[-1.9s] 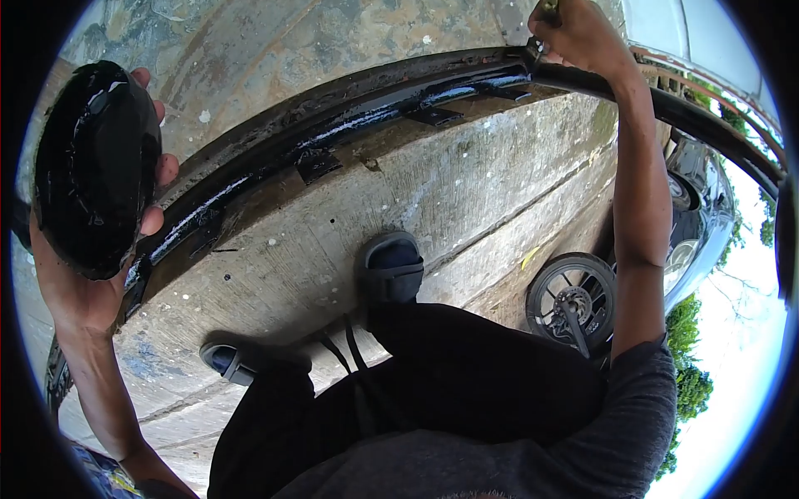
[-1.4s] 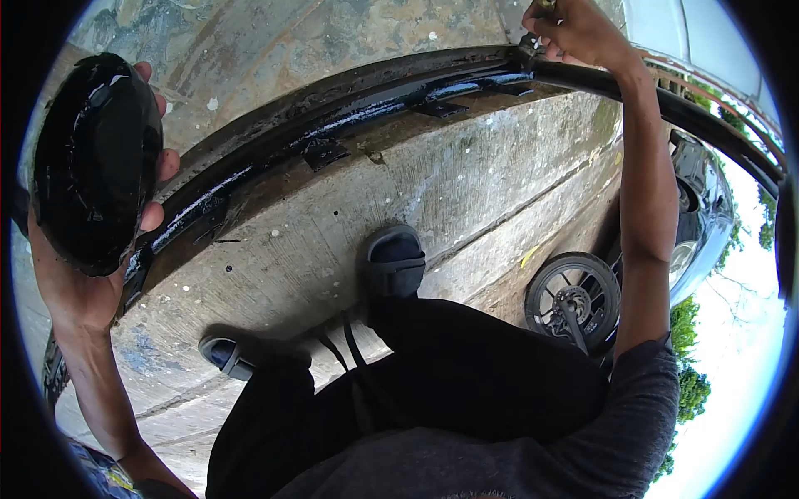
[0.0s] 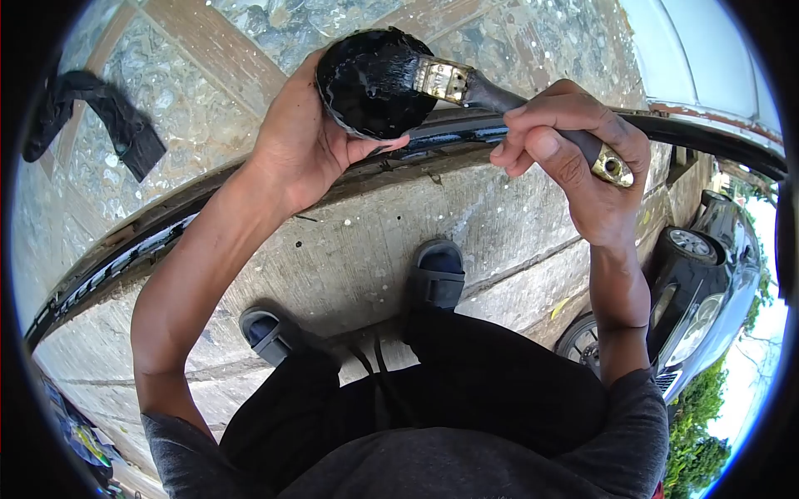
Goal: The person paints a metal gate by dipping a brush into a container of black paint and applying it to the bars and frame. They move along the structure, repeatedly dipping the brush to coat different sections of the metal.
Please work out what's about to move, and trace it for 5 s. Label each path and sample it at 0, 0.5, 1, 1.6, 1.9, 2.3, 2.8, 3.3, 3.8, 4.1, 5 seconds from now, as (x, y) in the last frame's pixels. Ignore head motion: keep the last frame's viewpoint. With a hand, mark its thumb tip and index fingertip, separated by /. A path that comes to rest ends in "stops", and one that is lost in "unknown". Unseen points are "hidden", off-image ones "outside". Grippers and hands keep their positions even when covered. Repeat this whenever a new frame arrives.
round black paint container: (376, 84) (346, 84) (287, 96) (274, 104) (259, 105) (252, 111) (216, 118) (189, 126) (188, 128) (187, 130) (184, 155)
paintbrush with gold-tipped handle: (512, 109) (596, 88) (569, 83) (575, 87) (563, 82) (562, 90) (554, 87) (558, 83) (568, 73) (557, 79) (575, 127)
left hand: (329, 51)/(384, 59) (307, 50)/(355, 57) (263, 68)/(305, 64) (245, 78)/(286, 75) (233, 79)/(273, 71) (231, 85)/(266, 77) (206, 86)/(234, 77) (176, 84)/(202, 77) (177, 86)/(199, 79) (174, 86)/(199, 80) (162, 107)/(209, 93)
right hand: (532, 140)/(518, 100) (602, 78)/(599, 80) (566, 69)/(580, 84) (569, 69)/(581, 86) (557, 69)/(569, 77) (561, 86)/(559, 87) (553, 87)/(551, 87) (558, 87)/(558, 87) (565, 74)/(566, 74) (556, 78)/(557, 80) (572, 129)/(571, 121)

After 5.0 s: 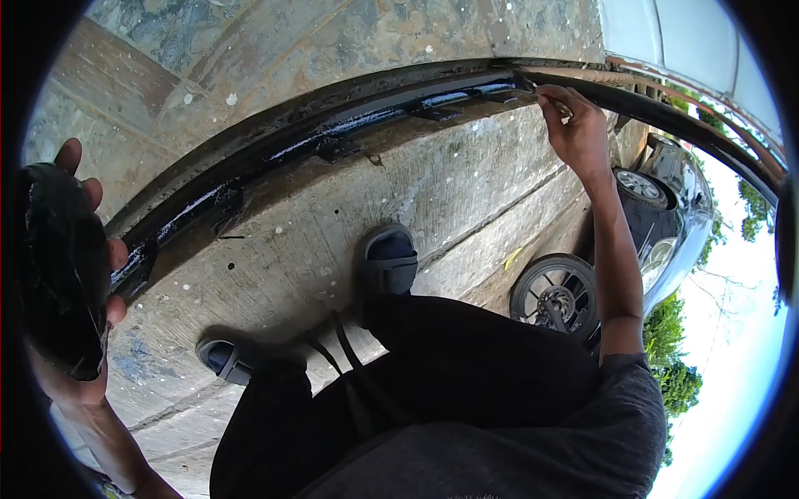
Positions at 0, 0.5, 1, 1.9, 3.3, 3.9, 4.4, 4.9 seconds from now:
round black paint container: (65, 268) (167, 379) (271, 399) (296, 369) (282, 416) (267, 412) (279, 418) (186, 379)
paintbrush with gold-tipped handle: (547, 97) (584, 134) (632, 161) (764, 149) (732, 414) (698, 457) (715, 356) (699, 305)
right hand: (543, 100)/(542, 89) (578, 137)/(580, 126) (626, 164)/(633, 155) unknown

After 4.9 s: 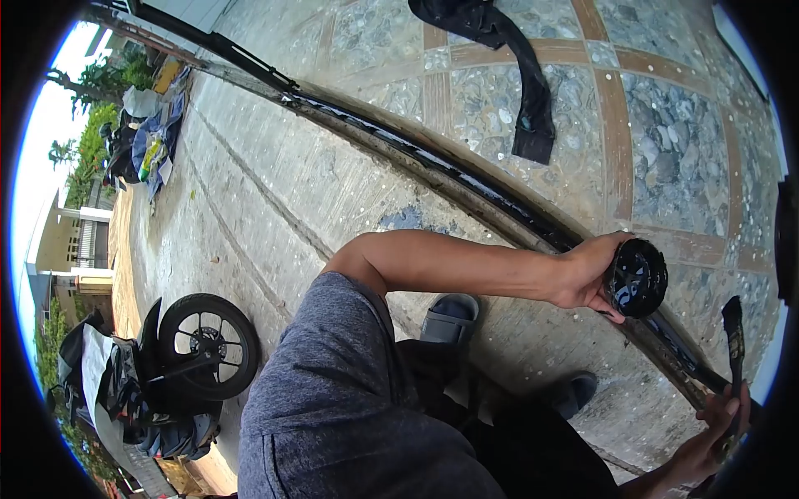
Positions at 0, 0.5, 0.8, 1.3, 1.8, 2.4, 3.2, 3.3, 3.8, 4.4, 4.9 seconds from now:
round black paint container: (637, 278) (630, 259) (598, 174) (588, 155) (593, 182) (622, 217) (593, 187) (593, 189) (581, 178) (584, 184) (596, 210)
paintbrush with gold-tipped handle: (735, 368) (733, 362) (705, 313) (638, 261) (643, 261) (666, 234) (637, 260) (629, 263) (636, 256) (629, 241) (645, 268)
left hand: (629, 232)/(646, 268) (620, 213)/(639, 245) (588, 146)/(619, 173) (584, 131)/(608, 150) (590, 153)/(608, 176) (615, 181)/(628, 204) (593, 152)/(615, 170) (594, 152)/(616, 172) (585, 146)/(607, 165) (586, 152)/(607, 170) (603, 171)/(620, 197)
right hand: (737, 402)/(746, 383) (735, 389)/(742, 372) (716, 317)/(716, 307) (638, 256)/(634, 257) (646, 262)/(643, 258) (671, 241)/(673, 226) (643, 266)/(642, 257) (636, 270)/(634, 261) (638, 256)/(634, 250) (632, 234)/(627, 240) (648, 266)/(642, 265)

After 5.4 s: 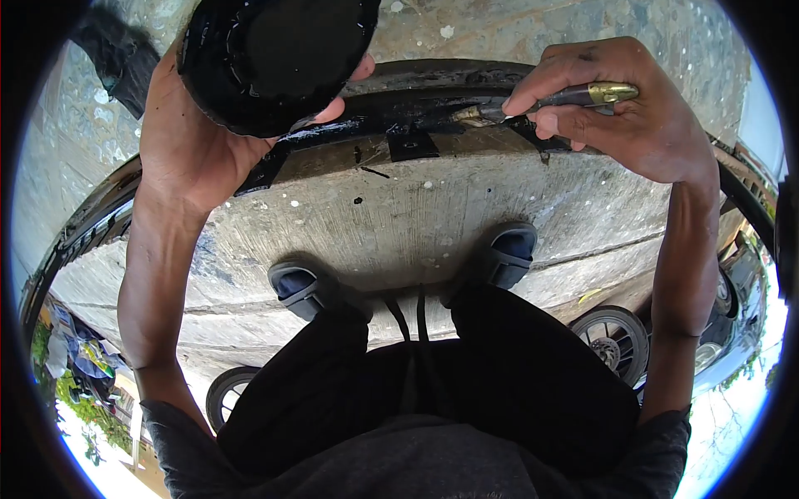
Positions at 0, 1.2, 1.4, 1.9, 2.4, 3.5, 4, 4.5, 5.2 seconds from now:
round black paint container: (277, 60) (358, 35) (343, 30) (238, 27) (244, 19) (345, 107) (244, 27) (57, 239) (166, 349)
paintbrush with gold-tipped handle: (531, 106) (618, 108) (598, 97) (574, 54) (615, 64) (691, 142) (716, 131) outside (734, 267)
left hand: outside outside outside outside outside outside/(433, 6) unknown
right hand: (551, 109)/(527, 98) (645, 130)/(607, 123) (627, 133)/(594, 128) (584, 58)/(546, 53) (631, 68)/(618, 76) (692, 142)/(685, 139) (758, 127)/(731, 109) unknown

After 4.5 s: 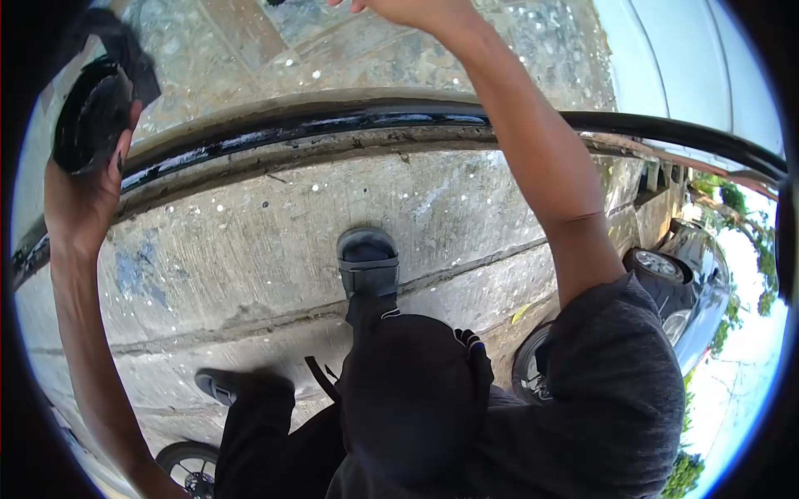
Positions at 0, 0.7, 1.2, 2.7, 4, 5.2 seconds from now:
round black paint container: (92, 117) (131, 179) (177, 157) (161, 179) hidden hidden
paintbrush with gold-tipped handle: (276, 2) (603, 160) (620, 169) (582, 171) hidden hidden
left hand: (82, 120)/(109, 89) (107, 175)/(146, 134) (158, 149)/(196, 116) (123, 172)/(171, 146) unknown
right hand: outside (601, 166)/(605, 154) (618, 170)/(621, 160) (578, 186)/(579, 165) unknown

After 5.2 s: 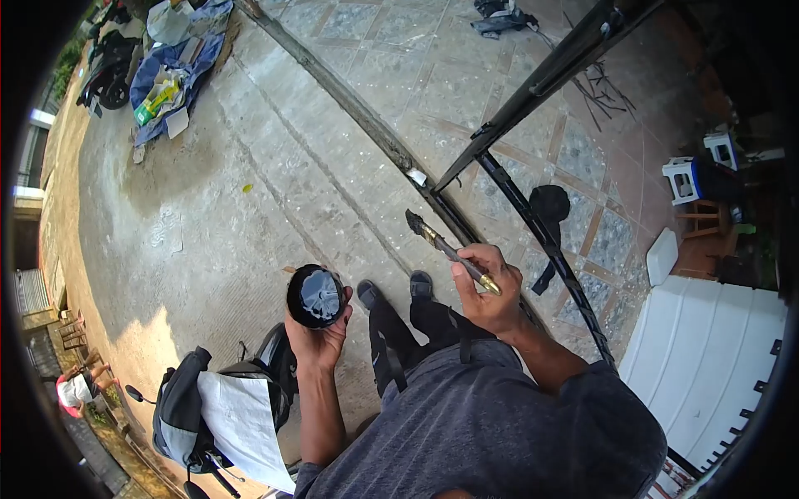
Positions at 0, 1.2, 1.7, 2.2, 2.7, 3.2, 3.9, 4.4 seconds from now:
round black paint container: (316, 296) outside outside (633, 6) (720, 127) (756, 238) (731, 345) (665, 378)
paintbrush with gold-tipped handle: (452, 252) outside outside (668, 82) (735, 204) (745, 276) (724, 363) (681, 383)
left hand: (293, 289)/(322, 269) outside outside (640, 5)/(640, 23) (724, 127)/(720, 141) (758, 243)/(752, 252) (732, 349)/(726, 354) (666, 383)/(662, 384)
right hand: (456, 268)/(465, 252) outside outside (668, 77)/(666, 84) (737, 199)/(734, 205) (748, 273)/(745, 277) (727, 361)/(724, 364) (682, 378)/(683, 385)

